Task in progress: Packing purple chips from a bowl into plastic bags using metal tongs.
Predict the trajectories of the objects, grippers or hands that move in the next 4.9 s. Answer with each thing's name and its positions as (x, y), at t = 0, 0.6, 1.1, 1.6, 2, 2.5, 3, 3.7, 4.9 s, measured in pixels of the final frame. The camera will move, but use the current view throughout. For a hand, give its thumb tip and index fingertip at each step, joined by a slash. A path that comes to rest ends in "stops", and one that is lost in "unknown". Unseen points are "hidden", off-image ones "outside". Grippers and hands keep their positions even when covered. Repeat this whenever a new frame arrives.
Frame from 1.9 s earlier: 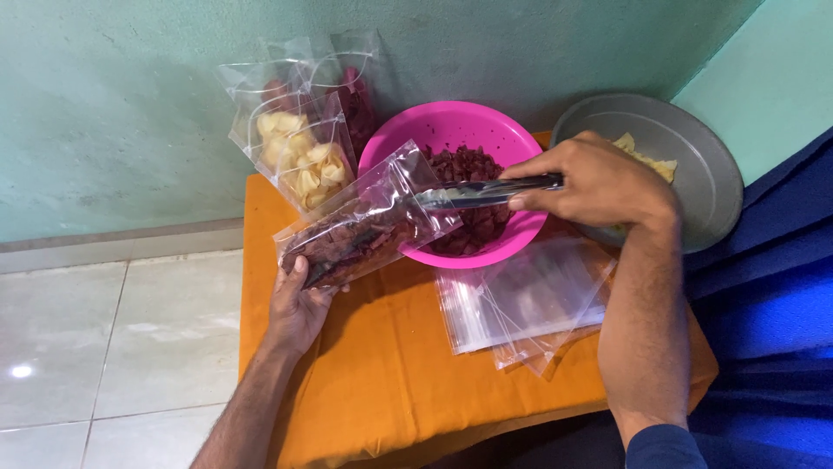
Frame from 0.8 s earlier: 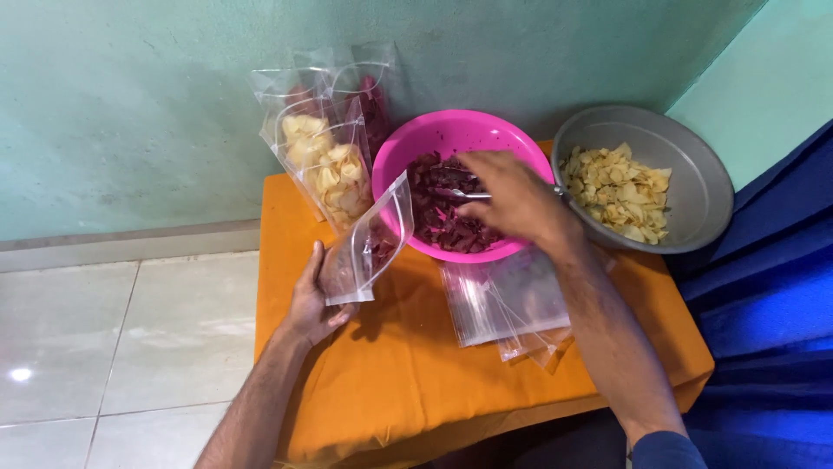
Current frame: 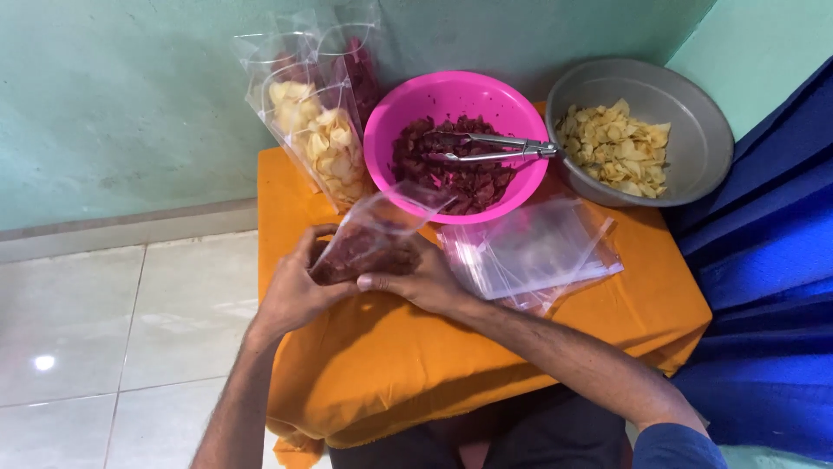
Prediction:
left hand: (366, 293)/(346, 227) (356, 278)/(331, 228) (347, 296)/(312, 214) (345, 302)/(319, 222) (348, 292)/(326, 244) (341, 284)/(324, 240) (338, 286)/(317, 238) (348, 289)/(310, 226) (350, 263)/(327, 222)
right hand: (359, 281)/(369, 244) (372, 277)/(381, 273) (387, 261)/(385, 270) (385, 269)/(387, 280) (377, 283)/(382, 288) (381, 280)/(382, 296) (397, 252)/(381, 253) (386, 267)/(382, 274) (337, 277)/(358, 285)

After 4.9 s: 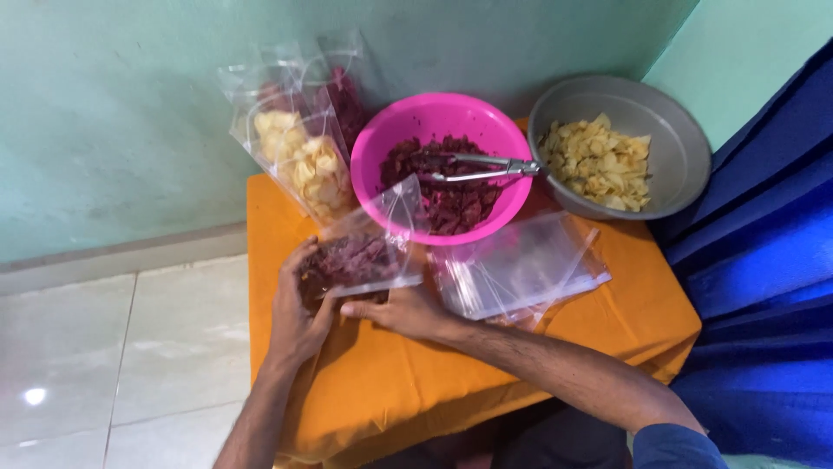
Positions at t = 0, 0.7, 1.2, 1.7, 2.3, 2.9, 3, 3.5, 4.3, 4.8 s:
clear plastic bag of purple chips: (364, 250) (329, 248) (320, 238) (296, 240) (300, 245) (296, 239) (290, 249) (319, 259) (324, 247) (318, 240)
left hand: (340, 287)/(315, 248) (338, 287)/(310, 253) (338, 289)/(315, 259) (305, 279)/(306, 276) (308, 280)/(279, 244) (352, 292)/(287, 246) (348, 290)/(296, 254) (361, 315)/(351, 287) (353, 298)/(307, 248) (347, 296)/(306, 251)
right hand: (326, 303)/(348, 310) (335, 277)/(348, 229) (339, 272)/(360, 206) (367, 267)/(349, 229) (373, 259)/(371, 259) (370, 265)/(355, 261) (347, 288)/(354, 286) (347, 313)/(335, 231) (343, 281)/(355, 233) (339, 288)/(353, 229)

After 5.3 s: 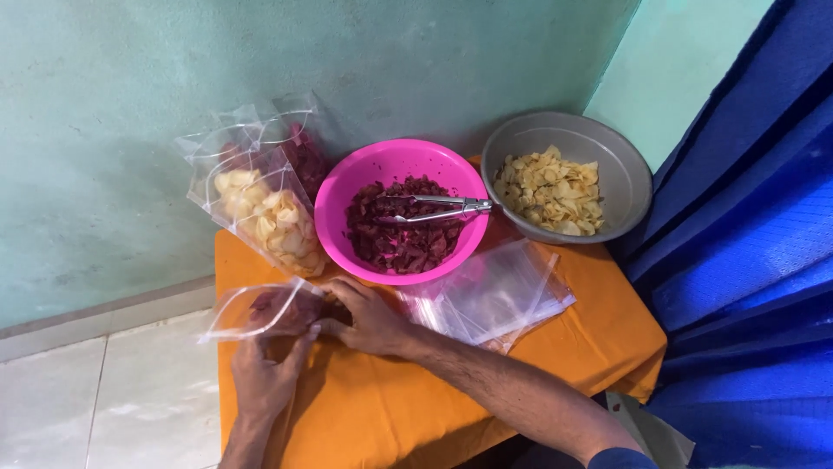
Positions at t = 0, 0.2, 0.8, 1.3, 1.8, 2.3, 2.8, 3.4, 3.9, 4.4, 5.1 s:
clear plastic bag of purple chips: (271, 313) (265, 303) (277, 335) (273, 296) (262, 300) (262, 302) (306, 292) (295, 294) (292, 291) stops
metal tongs: (433, 207) (433, 207) (433, 207) (433, 207) (433, 207) (433, 207) (427, 198) (434, 186) (436, 179) (398, 225) (469, 195)
left hand: (312, 333)/(290, 320) (300, 331)/(285, 323) (315, 334)/(309, 317) (312, 340)/(262, 304) (310, 335)/(248, 296) (308, 343)/(243, 315) (274, 339)/(249, 307) (237, 326)/(221, 303) (242, 323)/(221, 308) stops
right hand: (312, 325)/(311, 290) (323, 300)/(318, 294) (329, 308)/(323, 306) (332, 308)/(320, 299) (336, 316)/(329, 321) (351, 323)/(336, 301) (435, 219)/(427, 200) (441, 201)/(432, 181) (450, 194)/(438, 172) (424, 233)/(402, 208) (479, 214)/(464, 193)

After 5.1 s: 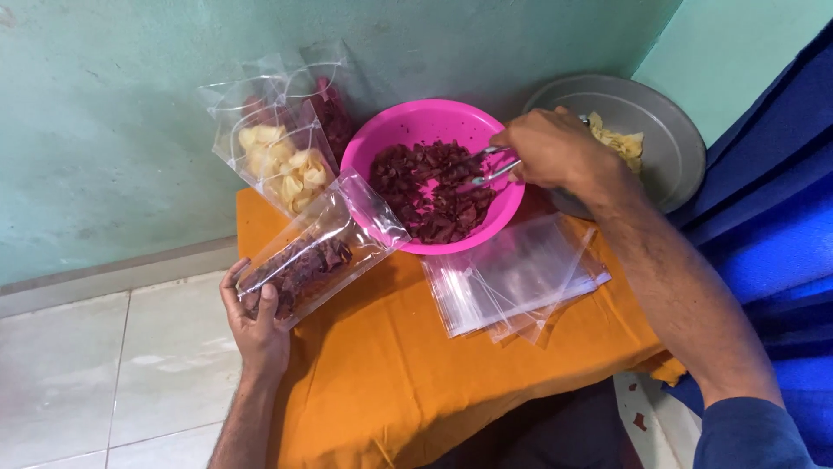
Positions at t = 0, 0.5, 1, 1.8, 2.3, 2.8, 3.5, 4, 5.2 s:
metal tongs: (502, 162) (484, 151) (457, 163) (461, 162) (489, 158) (468, 163) (474, 146) (457, 143) (623, 68)
right hand: (511, 182)/(496, 160) (493, 166)/(486, 149) (486, 180)/(470, 159) (490, 175)/(472, 156) (501, 174)/(488, 155) (481, 171)/(464, 156) (487, 161)/(485, 145) (486, 151)/(462, 137) (637, 83)/(628, 57)

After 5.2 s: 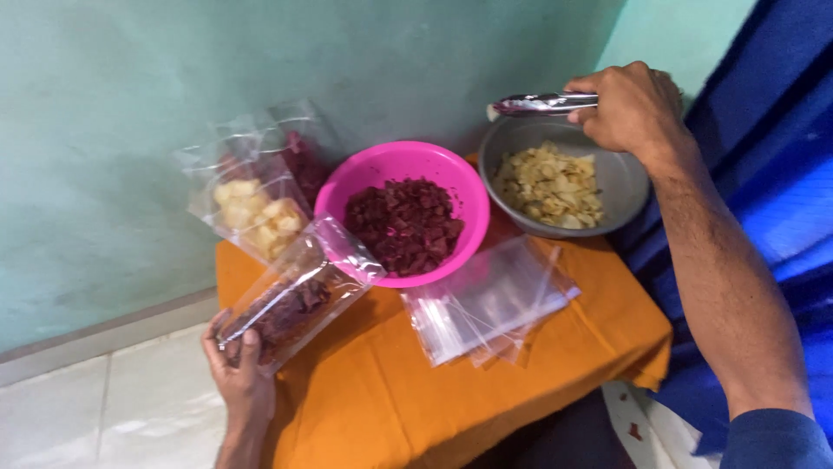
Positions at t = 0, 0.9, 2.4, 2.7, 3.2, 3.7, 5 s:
clear plastic bag of purple chips: (297, 297) (316, 261) (341, 242) (325, 252) stops
metal tongs: (562, 103) (450, 194) (444, 151) (457, 172) (460, 169) (436, 185) (443, 172)
left hand: (248, 333)/(227, 316) (270, 309)/(242, 308) (304, 276)/(271, 274) (291, 293)/(253, 292) (294, 292)/(255, 290) (286, 292)/(253, 289) (261, 312)/(257, 297)
right hand: (575, 115)/(565, 94) (462, 207)/(447, 180) (461, 175)/(448, 148) (466, 184)/(463, 170) (469, 181)/(470, 172) (456, 197)/(442, 180) (463, 185)/(451, 165)

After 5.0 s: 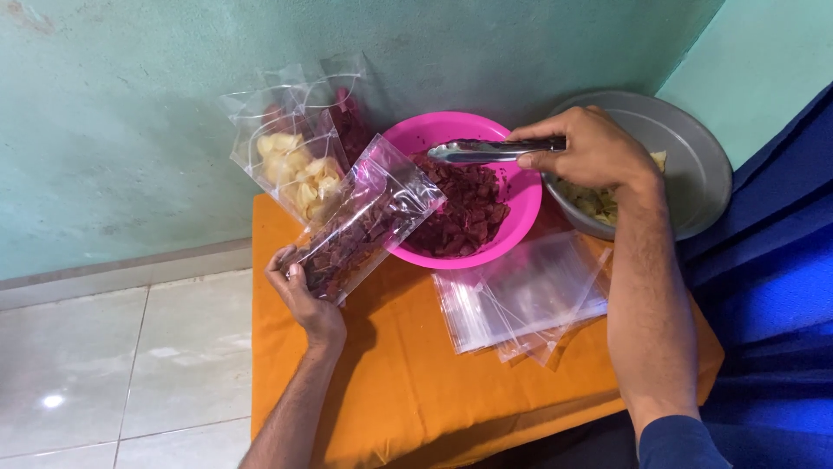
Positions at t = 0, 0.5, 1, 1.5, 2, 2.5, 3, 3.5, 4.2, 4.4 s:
metal tongs: (500, 149) (488, 162) (487, 136) (494, 169) (511, 139) (497, 153) (466, 165) (511, 156) (503, 141) (491, 150)
left hand: (291, 269)/(288, 253) (297, 265)/(293, 249) (318, 255)/(291, 246) stops
right hand: (519, 165)/(509, 141) (511, 176)/(495, 153) (512, 163)/(500, 133) (503, 186)/(509, 170) (533, 151)/(525, 133) (520, 161)/(510, 144) (492, 197)/(473, 170) (517, 178)/(523, 155) (528, 156)/(521, 138) (519, 167)/(507, 143)

